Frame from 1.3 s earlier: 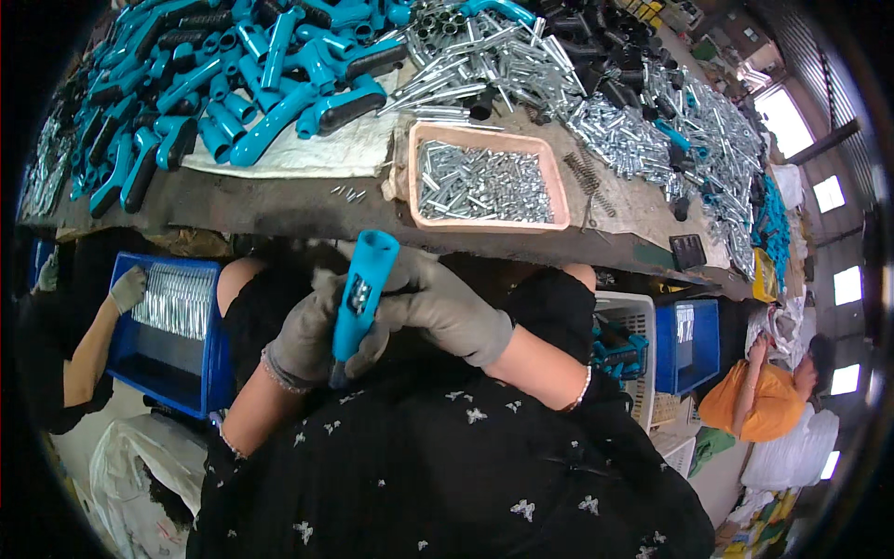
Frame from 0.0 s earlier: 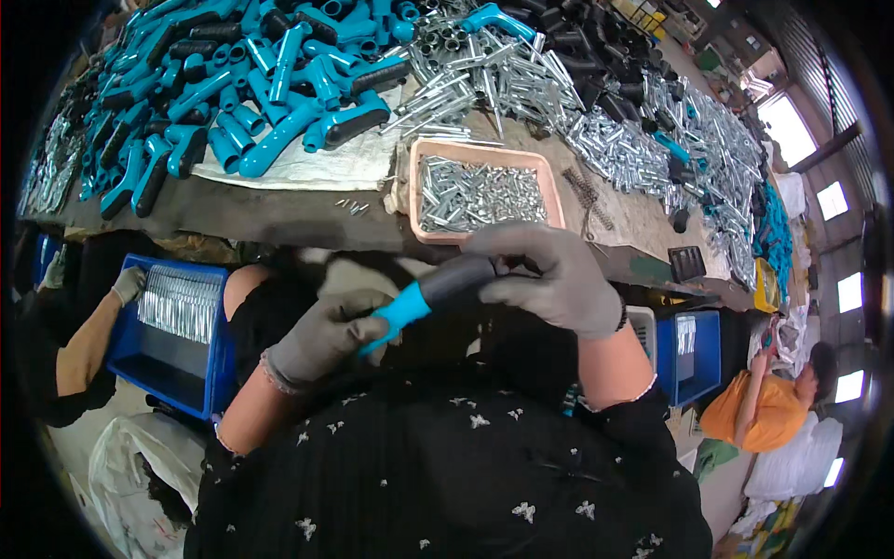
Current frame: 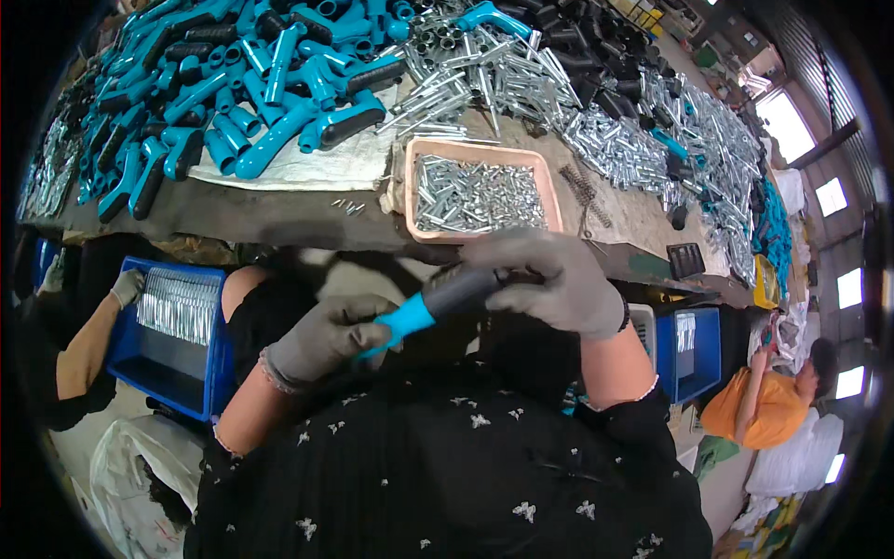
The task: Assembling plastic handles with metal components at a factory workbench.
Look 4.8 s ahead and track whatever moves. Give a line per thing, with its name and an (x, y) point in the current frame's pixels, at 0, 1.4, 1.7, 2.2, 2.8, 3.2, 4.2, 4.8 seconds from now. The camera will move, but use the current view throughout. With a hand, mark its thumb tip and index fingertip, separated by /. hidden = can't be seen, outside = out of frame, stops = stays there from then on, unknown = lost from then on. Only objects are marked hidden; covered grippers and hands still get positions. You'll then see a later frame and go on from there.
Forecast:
teal barrel housing with metal tube: (404, 321) (380, 314) (365, 309) (284, 329) (293, 335) (326, 332) (345, 386) hidden
black grip sleeve: (461, 291) (396, 283) (396, 292) (297, 297) (314, 307) (353, 309) (382, 352) (388, 325)
long dark coil spring: hidden hidden (445, 269) (313, 264) (342, 273) (392, 292) hidden hidden
teal and black pistol handle: (341, 122) (341, 122) (341, 122) (321, 130) (375, 184) (446, 223) (493, 317) (505, 301)
left hand: (388, 323)/(400, 319) (396, 302)/(398, 292) (392, 317)/(396, 287) (302, 322)/(300, 293) (319, 331)/(318, 303) (364, 340)/(351, 300) (371, 365)/(391, 352) (393, 355)/(378, 306)
right hand: (482, 302)/(474, 244) (600, 160)/(606, 155) (478, 270)/(470, 252) (344, 138)/(339, 121) (351, 162)/(354, 185) (458, 171)/(415, 209) (496, 321)/(457, 280) (506, 301)/(501, 254)

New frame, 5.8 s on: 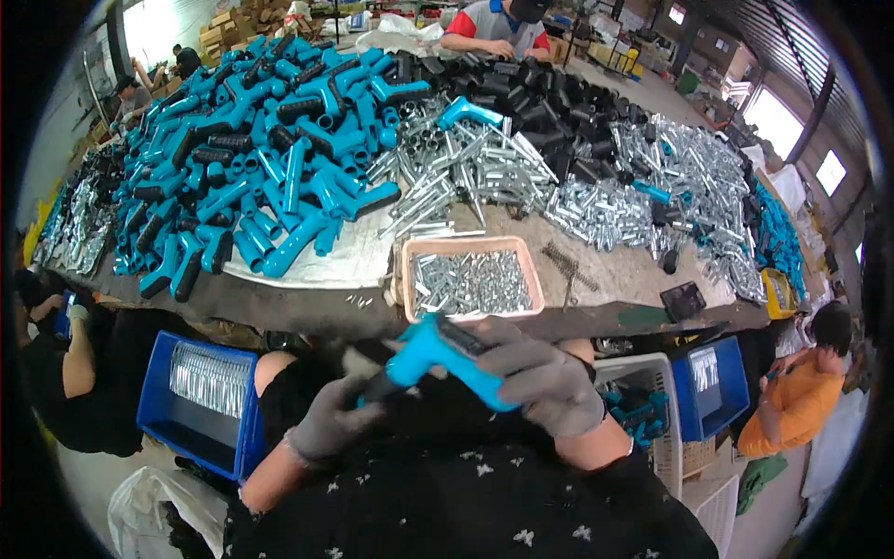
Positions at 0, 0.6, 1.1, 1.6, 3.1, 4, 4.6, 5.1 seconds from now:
teal barrel housing with metal tube: (363, 400) hidden hidden (336, 407) (348, 405) (356, 407) (348, 405) (368, 399)
black grip sleeve: (380, 384) (379, 413) (333, 405) (299, 397) (303, 410) (311, 408) (305, 405) (319, 400)
teal and black pistol handle: (441, 349) (435, 377) (412, 378) (261, 396) (258, 417) (267, 413) (261, 410) (240, 401)
left hand: (397, 415)/(395, 381) (372, 404)/(382, 384) (422, 433)/(430, 400) (313, 382)/(354, 378) (346, 405)/(364, 384) (358, 405)/(374, 389) (346, 402)/(364, 387) (389, 404)/(384, 388)
right hand: (533, 383)/(505, 365) (517, 430)/(485, 413) (470, 404)/(450, 348) (567, 231)/(575, 225) (424, 404)/(425, 368) (441, 408)/(436, 386) (434, 400)/(442, 374) (442, 363)/(442, 402)

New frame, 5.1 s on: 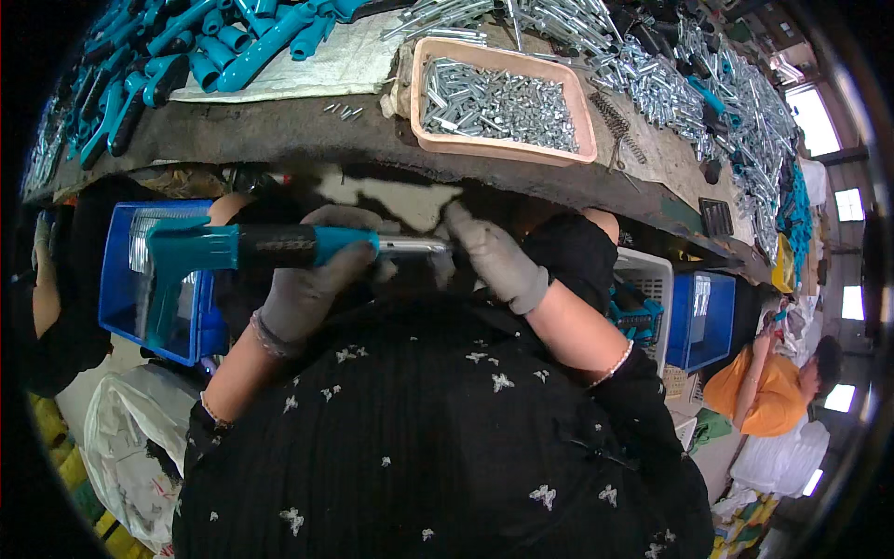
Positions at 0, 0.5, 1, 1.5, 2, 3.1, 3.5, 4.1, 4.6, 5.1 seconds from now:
teal barrel housing with metal tube: (345, 246) (431, 251) (413, 247) hidden hidden hidden hidden hidden hidden hidden
black grip sleeve: (277, 247) (456, 244) (430, 240) hidden hidden hidden hidden hidden hidden hidden
teal and black pistol handle: (170, 263) (504, 246) (469, 237) hidden hidden (638, 299) hidden hidden hidden hidden
left hand: (373, 254)/(367, 231) (383, 224)/(382, 183) (372, 223)/(367, 194) (420, 256)/(420, 257) (406, 237)/(404, 225) (426, 283)/(441, 244) (368, 270)/(367, 232) (384, 223)/(392, 197) (389, 5)/outside outside
right hand: (449, 203)/(439, 257) (489, 246)/(490, 244) (450, 246)/(454, 238) (422, 264)/(428, 262) (418, 246)/(432, 246) (633, 303)/(643, 304) (576, 292)/(579, 284) (647, 88)/(642, 88) (632, 37)/(636, 37) (686, 148)/(672, 136)

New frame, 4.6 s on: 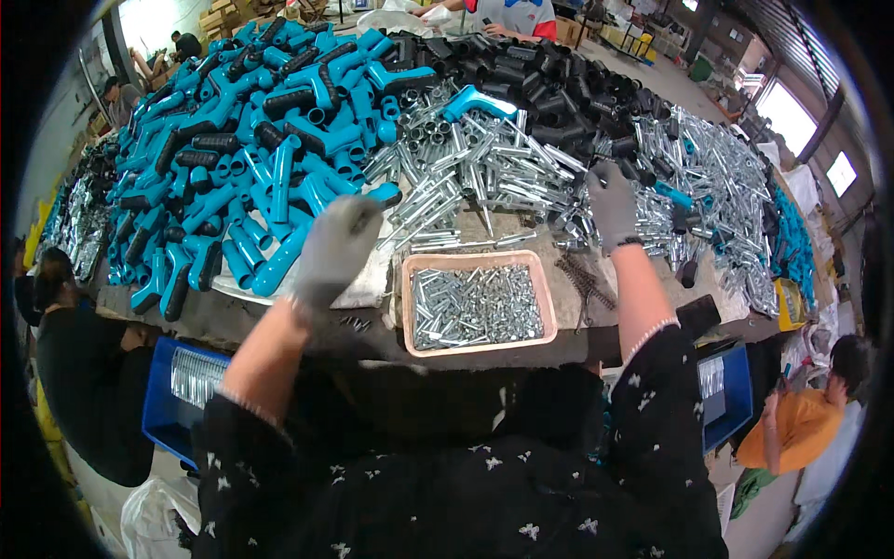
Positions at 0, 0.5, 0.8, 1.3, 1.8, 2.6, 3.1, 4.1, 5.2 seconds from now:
long steel barrel tube: hidden (567, 282) (508, 305) (567, 350) (439, 422) (335, 447) (337, 435) hidden (317, 428)
slotted steel sleeve: hidden hidden hidden hidden (414, 424) (357, 415) (359, 414) hidden (323, 398)
short coil spring: hidden hidden hidden hidden hidden hidden (397, 385) hidden (328, 376)
left hand: (376, 220)/(376, 210) (379, 167)/(373, 157) (394, 178)/(394, 164) (430, 203)/(425, 185) (416, 432)/(416, 407) (342, 430)/(343, 429) (335, 426)/(334, 419) (253, 394)/(253, 394) (336, 442)/(336, 429)
right hand: (591, 177)/(595, 174) (630, 305)/(620, 293) (590, 325)/(577, 314) (635, 371)/(616, 358) (452, 435)/(470, 418) (427, 205)/(426, 190) (420, 355)/(406, 353) (461, 396)/(453, 388) (372, 438)/(365, 416)

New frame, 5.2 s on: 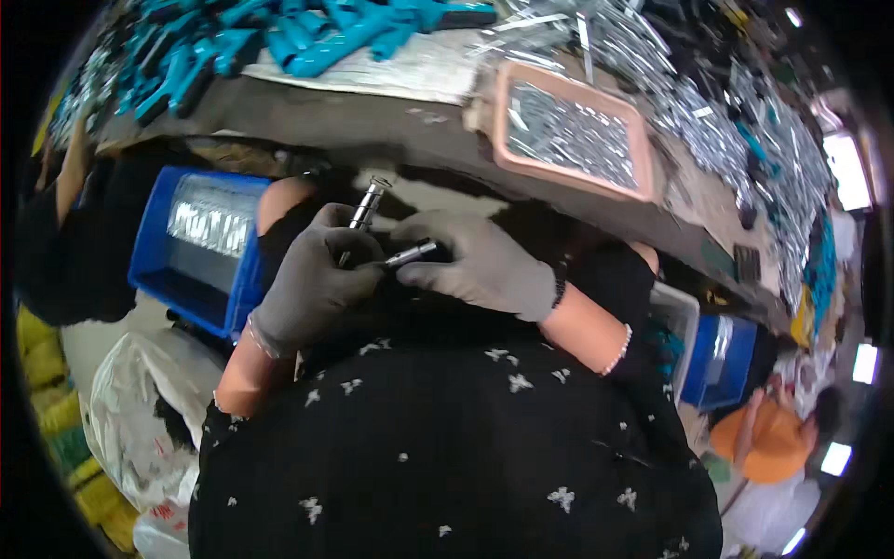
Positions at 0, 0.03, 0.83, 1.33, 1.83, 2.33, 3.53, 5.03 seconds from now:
long steel barrel tube: (349, 246) (364, 241) (456, 286) hidden hidden hidden (340, 283) hidden
slotted steel sleeve: (367, 207) (383, 204) (493, 279) (482, 279) (481, 282) (447, 267) (382, 247) (497, 277)
short coil spring: (383, 179) (398, 178) (523, 272) (511, 270) hidden hidden hidden hidden
steel firing pin: (411, 254) (423, 257) (571, 269) (546, 267) (514, 260) (476, 251) (413, 223) hidden
teal slotted barrel housing: outside outside outside outside outside outside (495, 197) (489, 276)
left hand: (371, 267)/(373, 252) (391, 272)/(393, 253) (462, 298)/(469, 271) (456, 289)/(451, 273) (455, 291)/(443, 279) (424, 283)/(419, 273) (350, 261)/(355, 253) (485, 270)/(490, 256)
right hand: (421, 268)/(417, 239) (418, 278)/(413, 250) (555, 270)/(558, 264) (520, 274)/(526, 270) (515, 264)/(508, 266) (487, 248)/(487, 240) (514, 186)/(529, 146) (506, 270)/(509, 251)

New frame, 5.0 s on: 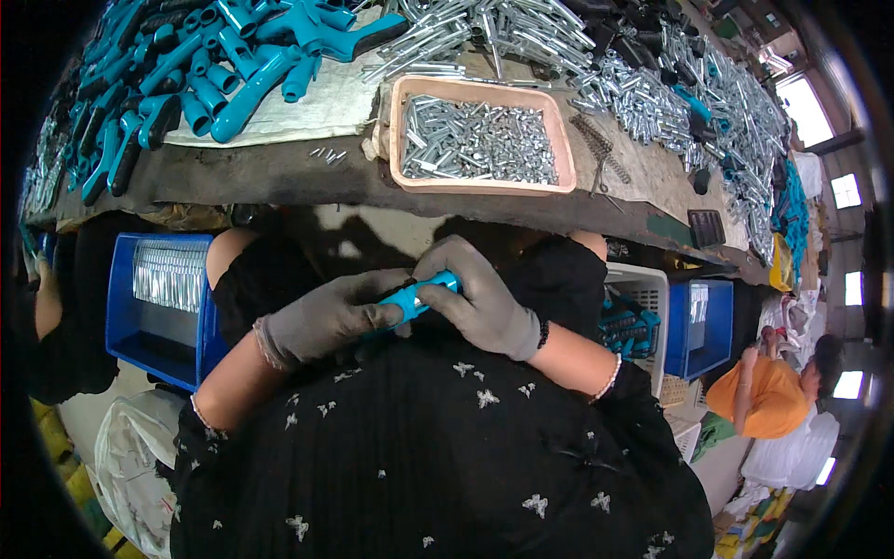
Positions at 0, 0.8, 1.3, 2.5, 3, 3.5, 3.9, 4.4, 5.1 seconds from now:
long steel barrel tube: hidden hidden (329, 344) hidden hidden (343, 339) (334, 343) (363, 325) hidden
slotted steel sleeve: (418, 299) (389, 266) (376, 273) hidden hidden hidden hidden hidden hidden
teal slotted barrel housing: (412, 299) (385, 275) (374, 277) (391, 300) (389, 301) (391, 255) (380, 255) (400, 225) (374, 239)
small flat metal piece: hidden hidden (425, 182) (396, 295) hidden hidden hidden hidden hidden
tiny metal pin: hidden hidden hidden hidden hidden hidden hidden (416, 236) (371, 267)
left hand: (399, 298)/(411, 278) (365, 291)/(383, 277) (355, 292)/(375, 280) (380, 308)/(398, 299) (375, 329)/(385, 294) (361, 280)/(387, 243) (356, 282)/(378, 246) (383, 252)/(402, 210) (366, 278)/(366, 240)
right hand: (425, 291)/(423, 272) (407, 121)/(422, 101) (443, 166)/(438, 167) (409, 289)/(411, 282) (394, 316)/(391, 278) (496, 146)/(490, 125) (486, 154)/(475, 140) (432, 245)/(428, 227) (362, 277)/(369, 286)

